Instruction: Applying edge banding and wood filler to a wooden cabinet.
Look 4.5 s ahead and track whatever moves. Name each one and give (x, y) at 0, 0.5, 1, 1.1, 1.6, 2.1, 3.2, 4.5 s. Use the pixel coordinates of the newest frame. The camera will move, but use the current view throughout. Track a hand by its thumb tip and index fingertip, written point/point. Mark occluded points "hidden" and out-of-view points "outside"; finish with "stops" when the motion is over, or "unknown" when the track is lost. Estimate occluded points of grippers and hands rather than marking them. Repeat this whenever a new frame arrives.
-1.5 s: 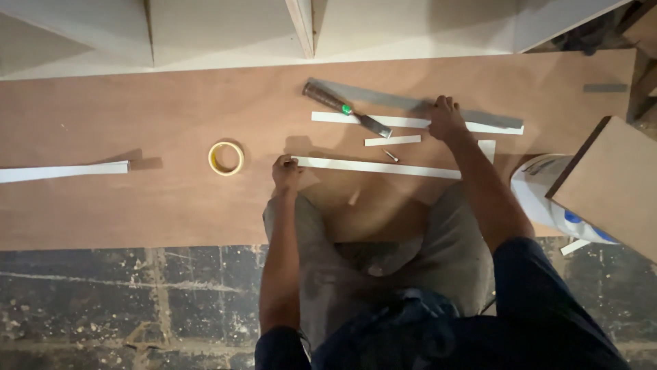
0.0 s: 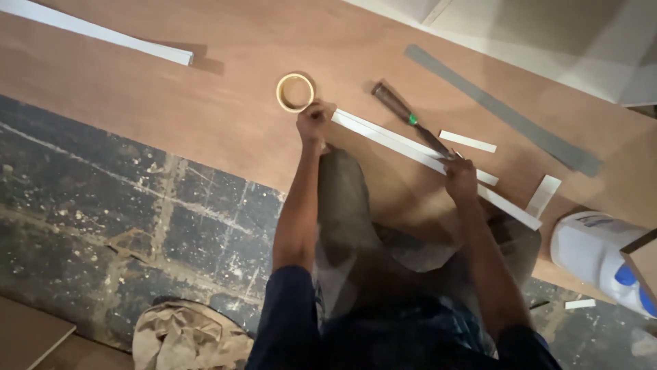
shorter white edge banding strip: (416, 147) (413, 146) (411, 145) (408, 146) hidden hidden hidden (383, 164)
longer white edge banding strip: (433, 166) (430, 150) (419, 157) (419, 155) (409, 159) (408, 160) (416, 162) (408, 174)
left hand: (324, 112)/(324, 106) (328, 122)/(329, 104) (329, 116)/(327, 108) (329, 118)/(326, 110) (320, 122)/(317, 109) (319, 123)/(317, 111) (359, 158)/(353, 137) (324, 143)/(334, 135)
right hand: (449, 167)/(438, 158) (457, 157)/(443, 146) (399, 153)/(396, 136) (391, 153)/(385, 137) (380, 151)/(377, 140) (383, 151)/(378, 143) (386, 174)/(388, 150) (441, 206)/(446, 192)

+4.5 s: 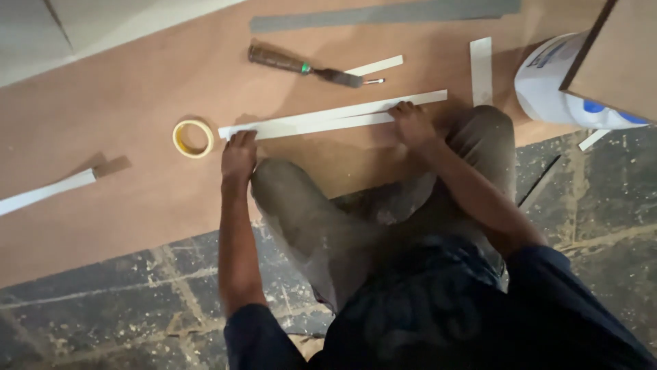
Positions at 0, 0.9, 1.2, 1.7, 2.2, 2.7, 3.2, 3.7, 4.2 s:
shorter white edge banding strip: (318, 126) (315, 129) (304, 131) (298, 135) (299, 136) (300, 136) (310, 128) stops
left hand: (252, 145)/(255, 132) (246, 126)/(249, 121) (265, 140)/(262, 126) (260, 139)/(265, 124) (260, 140)/(264, 126) (259, 140)/(263, 125) (258, 140)/(263, 125) (259, 137)/(261, 124) (340, 146)/(338, 119)
right hand: (396, 128)/(392, 112) (400, 122)/(394, 117) (392, 120)/(386, 113) (387, 130)/(382, 117) (386, 130)/(384, 119) (388, 127)/(384, 117) (391, 124)/(383, 114) (387, 124)/(384, 119) (379, 136)/(374, 121)

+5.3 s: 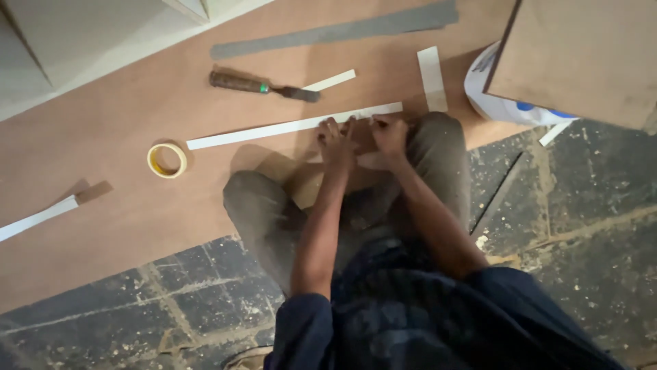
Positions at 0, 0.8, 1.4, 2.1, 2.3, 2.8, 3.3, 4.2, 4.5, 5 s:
longer white edge banding strip: (296, 125) (296, 125) (296, 125) (296, 127) (293, 132) (292, 132) (299, 125) (573, 113) (563, 112) (580, 116)
long flat metal file: (497, 196) (497, 196) (497, 196) (497, 196) (497, 196) (497, 196) (497, 196) (470, 226) (456, 230) (445, 255)
small pencil stub: (372, 120) (368, 124) (368, 117) (370, 143) (370, 151) (371, 170) stops
left hand: (354, 151)/(351, 115) (351, 155)/(353, 114) (349, 147)/(353, 115) (351, 154)/(352, 117) (347, 139)/(346, 116) (333, 145)/(332, 143) (353, 132)/(351, 113) (546, 86)/(540, 76) (543, 107)/(542, 96) (539, 111)/(539, 101)
right hand: (373, 119)/(376, 114) (366, 122)/(368, 121) (369, 114)/(369, 110) (375, 122)/(376, 103) (375, 127)/(375, 104) (375, 122)/(373, 104) (382, 124)/(381, 112) (443, 250)/(459, 249) (436, 248)/(444, 246) (428, 261)/(429, 256)

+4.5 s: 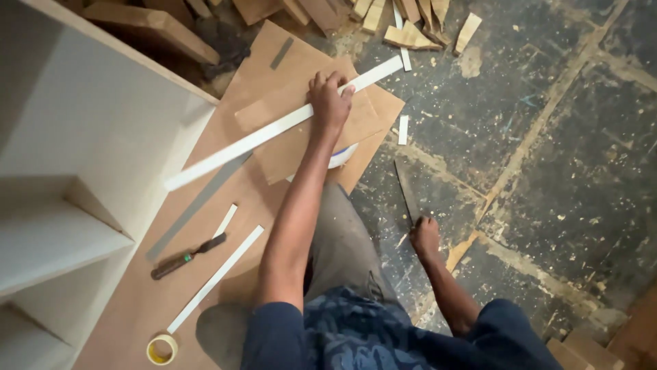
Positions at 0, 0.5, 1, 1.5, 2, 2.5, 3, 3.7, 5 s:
longer white edge banding strip: (286, 122) (292, 123) (294, 124) (294, 126) (295, 127) (295, 126) (293, 127) (292, 129) (268, 136)
long flat metal file: (411, 203) (408, 233) (418, 159) (408, 156) (402, 158) (400, 155) (399, 156) (395, 154) (388, 156)
left hand: (353, 89)/(344, 84) (349, 95)/(341, 90) (350, 98)/(343, 92) (359, 103)/(344, 95) (359, 103)/(345, 98) (359, 100)/(321, 67) stops
right hand: (413, 227)/(419, 221) (404, 246)/(405, 240) (430, 180)/(418, 185) (417, 167)/(407, 150) (408, 165)/(398, 152) (404, 164)/(398, 145) (393, 139)/(383, 140) (385, 136)/(377, 148) (369, 123)/(364, 136)

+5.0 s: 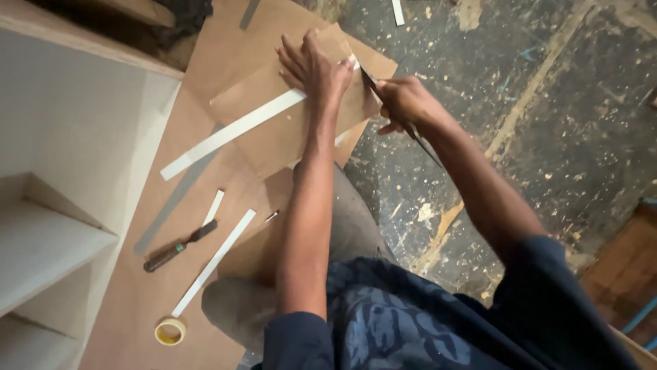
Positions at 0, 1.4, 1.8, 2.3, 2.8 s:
longer white edge banding strip: (260, 115) (262, 99) (268, 73) (267, 64) (187, 249)
long flat metal file: (401, 117) (402, 117) (398, 153) (392, 139) (397, 228)
left hand: (352, 61)/(310, 30) (341, 59)/(334, 35) (349, 11)/outside (358, 9)/outside (259, 189)/(253, 172)
right hand: (380, 83)/(373, 99) (410, 121)/(405, 130) (404, 176)/(409, 162) (401, 164)/(410, 157) (354, 155)/(351, 142)

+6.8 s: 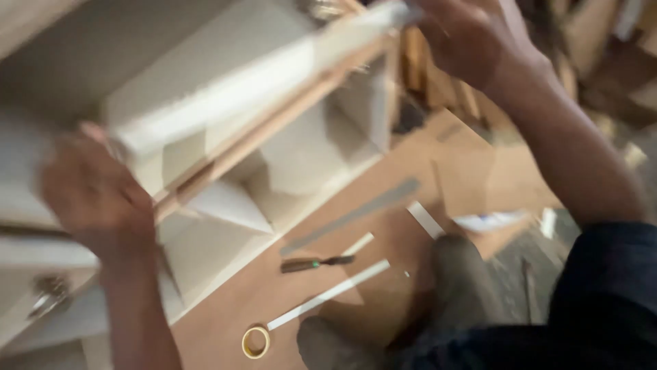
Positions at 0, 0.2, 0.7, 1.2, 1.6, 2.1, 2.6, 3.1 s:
longer white edge banding strip: (262, 77) (388, 158) (401, 198) (414, 200) (411, 199) (410, 205) stops
long flat metal file: (531, 293) (531, 293) (531, 293) (494, 325) (488, 324) (543, 249) (557, 231) (547, 228)
left hand: (104, 159)/(86, 135) (285, 196)/(296, 179) (448, 211)/(455, 194) (489, 195)/(487, 185) (487, 190)/(470, 172) (490, 201)/(476, 175) stops
right hand: (424, 21)/(418, 10) (494, 136)/(482, 119) (474, 211)/(475, 188) (489, 356)/(507, 347) (492, 356)/(496, 352) (545, 291)/(555, 253) (567, 227)/(547, 213) (555, 231)/(541, 219)

